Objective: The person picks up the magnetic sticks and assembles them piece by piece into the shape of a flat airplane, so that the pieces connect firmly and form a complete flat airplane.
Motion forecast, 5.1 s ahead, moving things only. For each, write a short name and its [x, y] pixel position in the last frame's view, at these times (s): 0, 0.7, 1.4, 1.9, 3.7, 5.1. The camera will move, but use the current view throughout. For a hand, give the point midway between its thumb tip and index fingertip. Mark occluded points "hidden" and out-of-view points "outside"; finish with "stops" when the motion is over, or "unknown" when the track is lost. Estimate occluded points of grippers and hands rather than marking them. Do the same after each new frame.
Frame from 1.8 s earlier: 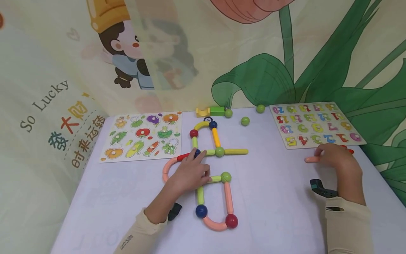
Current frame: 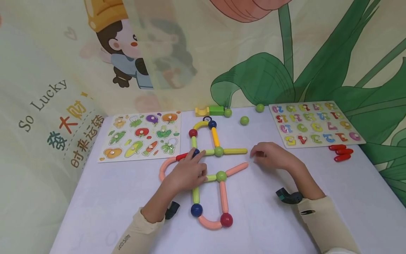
green magnetic ball: [244, 121] [255, 141] [251, 148] [252, 152] [252, 156] [253, 157]
right hand: [251, 157] [249, 145] [243, 151] [246, 155] [247, 161] unknown

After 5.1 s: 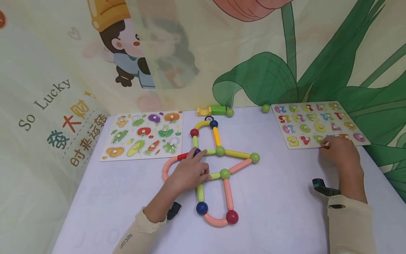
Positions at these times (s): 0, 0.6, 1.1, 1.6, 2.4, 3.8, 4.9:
green magnetic ball: [230, 112] [230, 112] [230, 112] [230, 112] [230, 112] [230, 112] [245, 129]
short red magnetic stick: [348, 152] [348, 152] [348, 152] [321, 153] [284, 154] [267, 158] hidden

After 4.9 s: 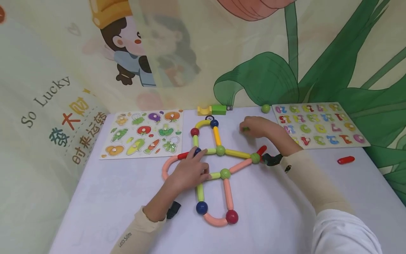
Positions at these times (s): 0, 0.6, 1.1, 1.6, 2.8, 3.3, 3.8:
green magnetic ball: [246, 129] [269, 143] stops
green magnetic ball: [266, 109] [266, 109] [266, 109] [265, 117] [281, 162] stops
right hand: [242, 133] [263, 150] [268, 126] [263, 120] [282, 157] unknown

